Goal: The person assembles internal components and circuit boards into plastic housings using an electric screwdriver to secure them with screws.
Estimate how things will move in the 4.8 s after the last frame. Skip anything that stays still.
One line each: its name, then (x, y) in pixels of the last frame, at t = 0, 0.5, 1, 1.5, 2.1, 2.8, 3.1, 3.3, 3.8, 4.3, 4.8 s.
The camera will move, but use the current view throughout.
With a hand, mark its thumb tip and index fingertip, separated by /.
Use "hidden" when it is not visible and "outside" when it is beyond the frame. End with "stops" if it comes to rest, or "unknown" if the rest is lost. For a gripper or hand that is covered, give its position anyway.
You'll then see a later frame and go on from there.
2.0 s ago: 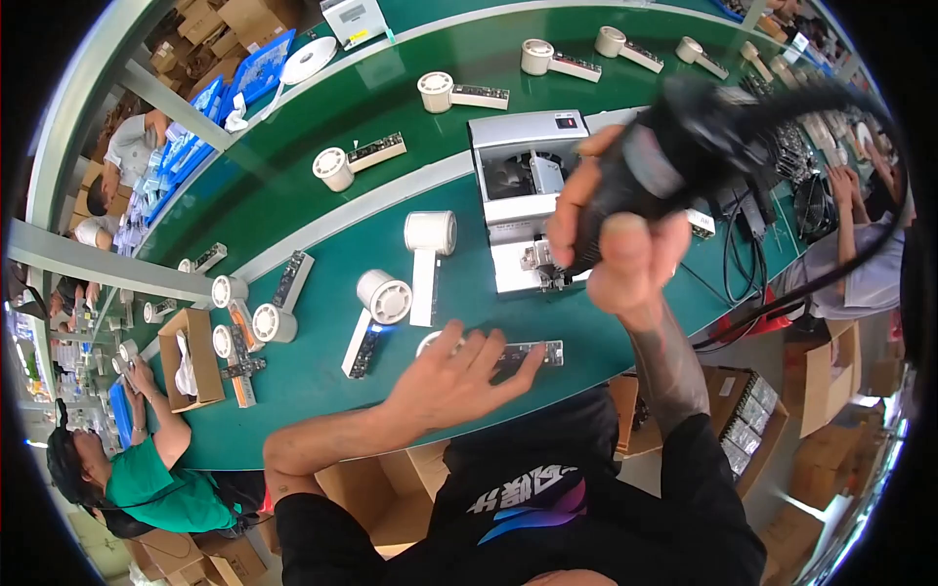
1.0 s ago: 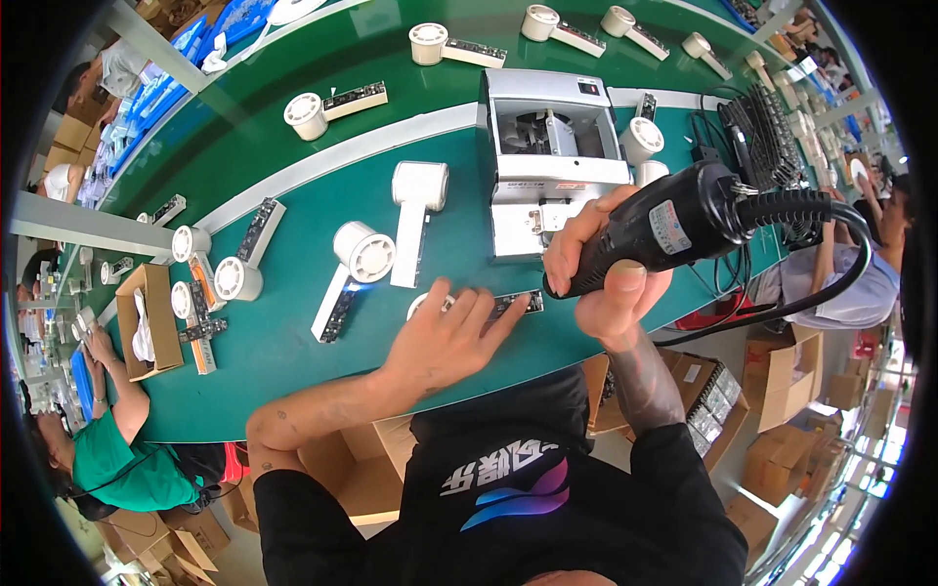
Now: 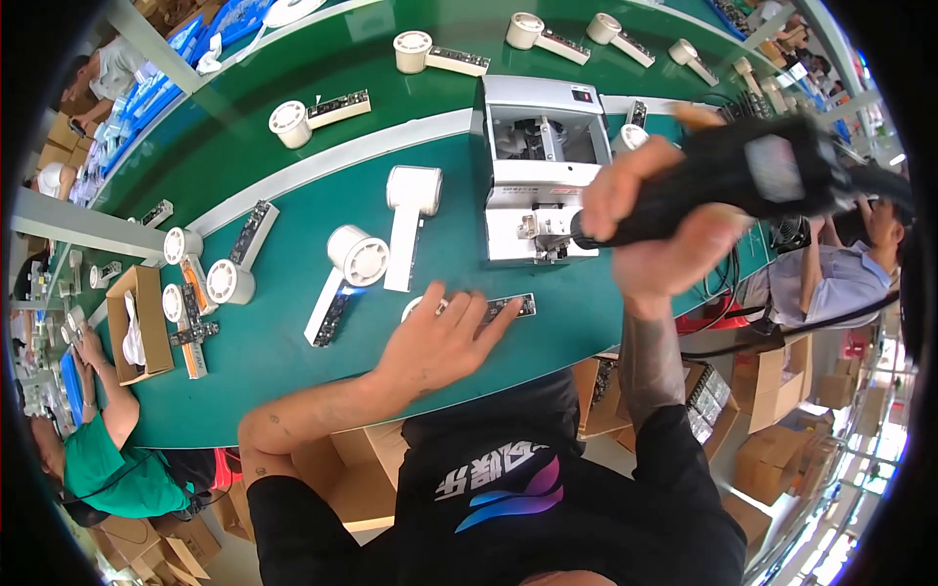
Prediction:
black electric screwdriver: (711, 179) (658, 247) (660, 263) (658, 310) (660, 161) (695, 189) (733, 237) (721, 258) (669, 192) (660, 168) (704, 175)
white handheld fan housing with circuit board: (472, 309) (471, 309) (471, 309) (472, 309) (492, 312) stops
left hand: (468, 326)/(512, 298) (474, 325)/(512, 298) (472, 326)/(512, 297) (475, 327)/(513, 298) (480, 362)/(491, 291) (463, 349)/(455, 285) stops
right hand: (737, 226)/(664, 95) (667, 284)/(617, 192) (683, 304)/(621, 214) (654, 359)/(620, 251) (650, 197)/(605, 126) (689, 227)/(646, 120) (791, 283)/(720, 160) (754, 334)/(713, 175) (707, 218)/(607, 154) (666, 226)/(567, 161) (760, 203)/(667, 114)

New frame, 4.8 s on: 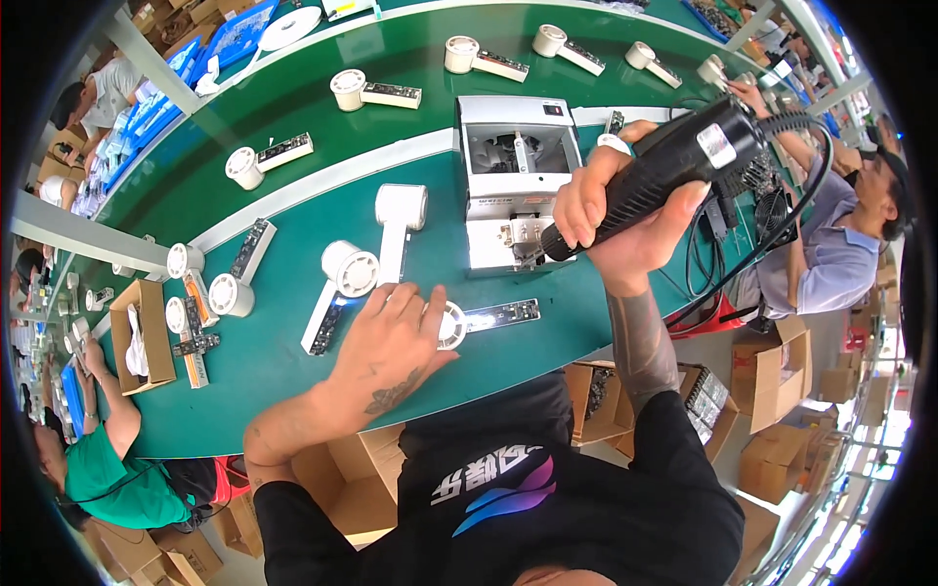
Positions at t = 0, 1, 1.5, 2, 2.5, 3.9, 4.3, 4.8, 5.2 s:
black electric screwdriver: (660, 173) (628, 160) (718, 188) (590, 131) (552, 214) (523, 221) (671, 230) (596, 174) (643, 181)
right hand: (718, 193)/(621, 120) (669, 192)/(581, 135) (758, 238)/(724, 116) (600, 135)/(562, 104) (569, 265)/(504, 171) (514, 280)/(471, 215) (728, 285)/(616, 179) (617, 213)/(559, 148) (667, 227)/(605, 125)

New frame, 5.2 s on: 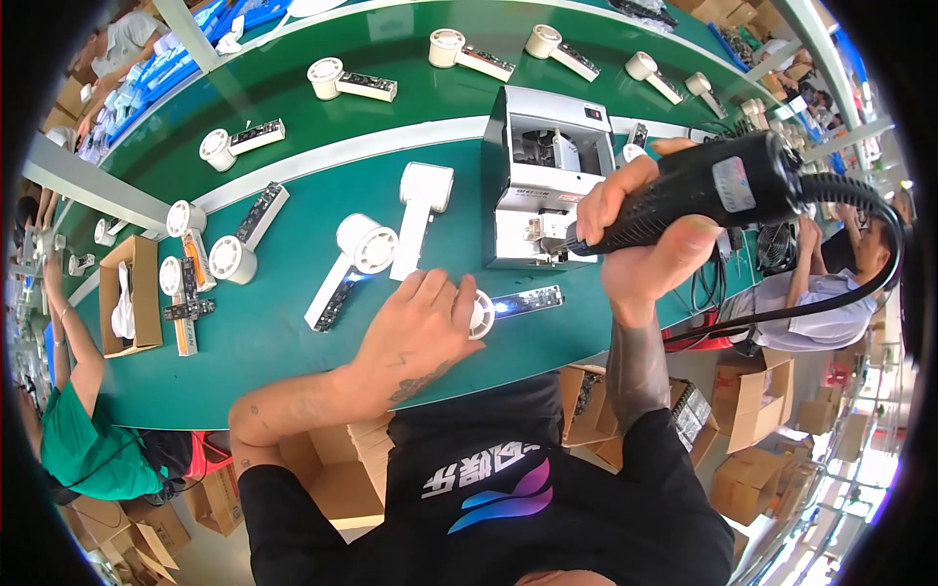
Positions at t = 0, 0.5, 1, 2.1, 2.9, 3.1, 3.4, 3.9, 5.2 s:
black electric screwdriver: (692, 195) (652, 183) (613, 234) (711, 344) (672, 335) (663, 338) (647, 348) (632, 341) (614, 340)
white handheld fan housing with circuit board: (498, 307) (498, 308) (493, 313) (321, 122) (303, 129) stops
white handheld fan housing with circuit board: (349, 82) (349, 82) (349, 82) (349, 82) (414, 270) (451, 341) (461, 352) (493, 339) (497, 334)
right hand: (718, 239)/(656, 137) (674, 215)/(611, 150) (634, 281)/(559, 200) (763, 369)/(728, 307) (729, 343)/(680, 291) (725, 344)/(674, 285) (711, 354)/(660, 292) (685, 374)/(663, 293) (651, 376)/(615, 297)

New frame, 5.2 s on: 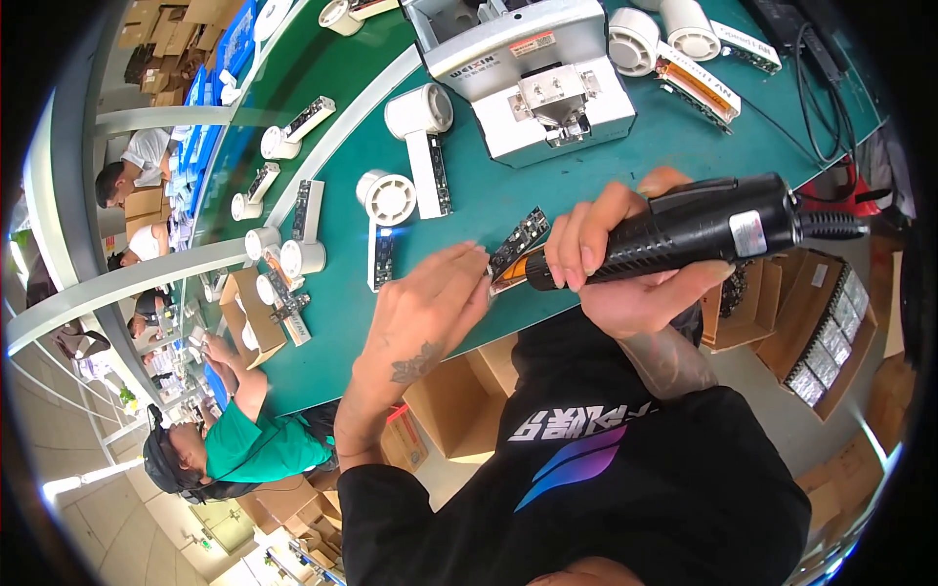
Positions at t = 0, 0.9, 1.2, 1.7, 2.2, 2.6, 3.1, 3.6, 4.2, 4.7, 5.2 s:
black electric screwdriver: (674, 234) (685, 182) (562, 236) (602, 253) (608, 269) (600, 227) (814, 171) outside (674, 96) (695, 159) outside
white handheld fan housing with circuit board: (501, 261) (509, 262) (512, 274) (518, 284) (517, 285) (519, 279) (519, 255) (532, 243) (533, 247) (534, 243) (526, 230)
left hand: (478, 283)/(483, 261) (493, 285)/(484, 273) (498, 296)/(494, 276) (499, 308)/(502, 275) (494, 301)/(497, 273) (517, 308)/(508, 272) (521, 278)/(549, 247) (525, 270)/(558, 234) (528, 271)/(552, 237) (530, 270)/(558, 237) (516, 258)/(547, 221)
right hand: (750, 287)/(653, 166) (633, 241)/(640, 185) (587, 274)/(582, 223) (596, 296)/(592, 232) (589, 290)/(600, 238) (580, 276)/(612, 235) (836, 146)/(746, 82) outside (567, 97)/(587, 70) (577, 178)/(615, 132) outside

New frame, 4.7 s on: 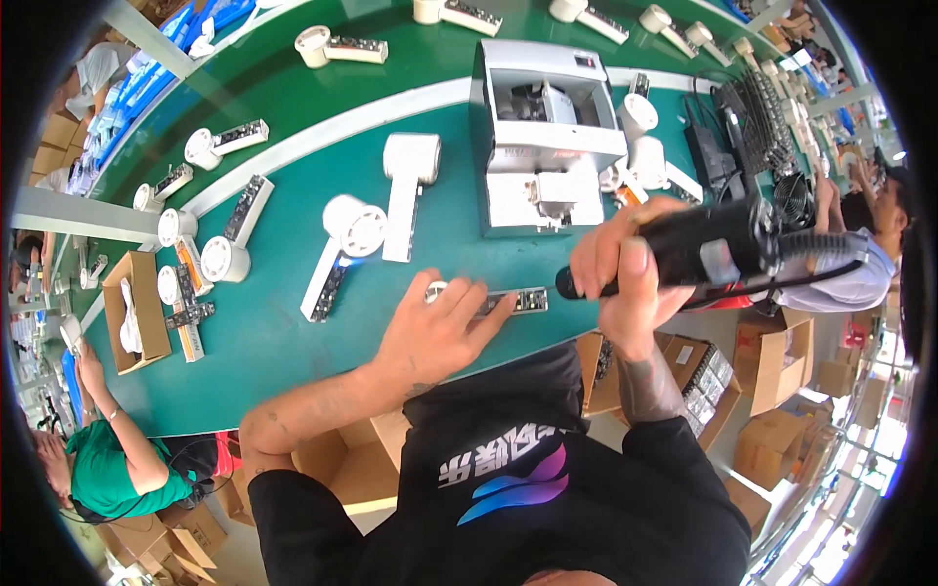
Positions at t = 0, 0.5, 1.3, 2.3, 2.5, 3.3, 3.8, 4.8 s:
black electric screwdriver: (682, 252) (686, 109) (672, 255) (667, 174) (623, 187) (631, 224) (693, 145) (620, 244)
left hand: (474, 324)/(509, 299) (465, 311)/(504, 284) (465, 313)/(504, 285) (473, 334)/(460, 267) (475, 330)/(461, 267) (474, 333)/(460, 276) (474, 336)/(462, 278) (479, 337)/(468, 277)
right hand: (626, 250)/(630, 230) (612, 79)/(612, 96) (598, 247)/(618, 222) (593, 153)/(586, 144) (530, 188)/(542, 158) (561, 247)/(577, 182) (629, 105)/(624, 127) (551, 245)/(559, 210)

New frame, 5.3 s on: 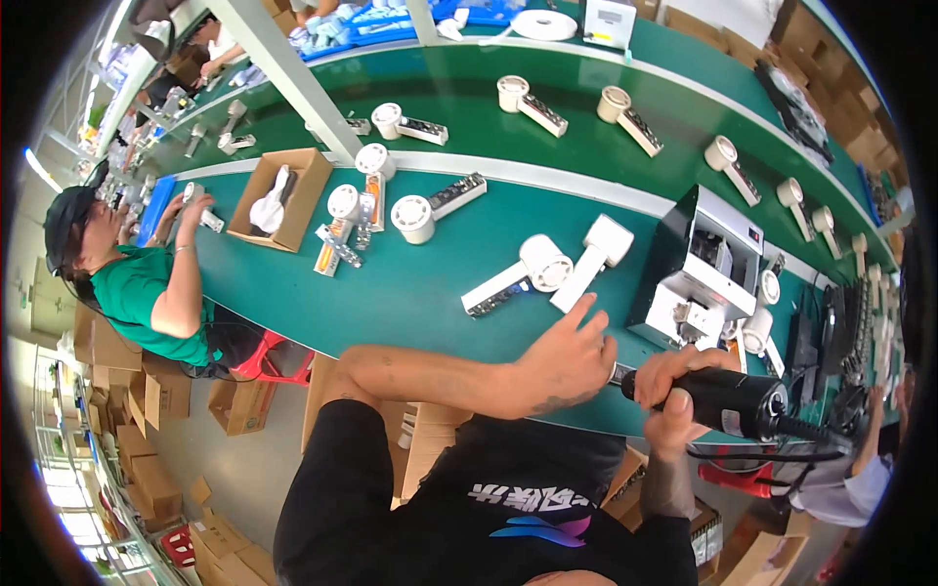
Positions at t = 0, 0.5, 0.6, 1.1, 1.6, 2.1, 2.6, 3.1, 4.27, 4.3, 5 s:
black electric screwdriver: (711, 398) (718, 406) (708, 402) (703, 405) (816, 403) (789, 334) (782, 374) (767, 370) (766, 330) (767, 339) (809, 415)
white handheld fan housing with circuit board: (619, 377) (570, 141) (540, 124) (567, 137) stops
white handheld fan housing with circuit board: (531, 104) (531, 104) (531, 104) (526, 107) (702, 333) (634, 366) (628, 366) (627, 363) (631, 366) stops
left hand: (594, 369)/(593, 345) (495, 160)/(498, 126) (484, 142)/(479, 111) (499, 106)/(520, 92) (584, 326)/(616, 296) (606, 385)/(616, 357) (611, 384)/(611, 366) (617, 385)/(616, 365) (617, 388)/(617, 373) stops
right hand: (688, 396)/(710, 361) (749, 393)/(735, 382) (736, 389)/(722, 381) (731, 393)/(717, 376) (833, 427)/(822, 350) (781, 347)/(769, 300) (790, 389)/(775, 329) (760, 379)/(753, 332) (765, 339)/(756, 301) (769, 349)/(758, 308) (824, 471)/(814, 379)

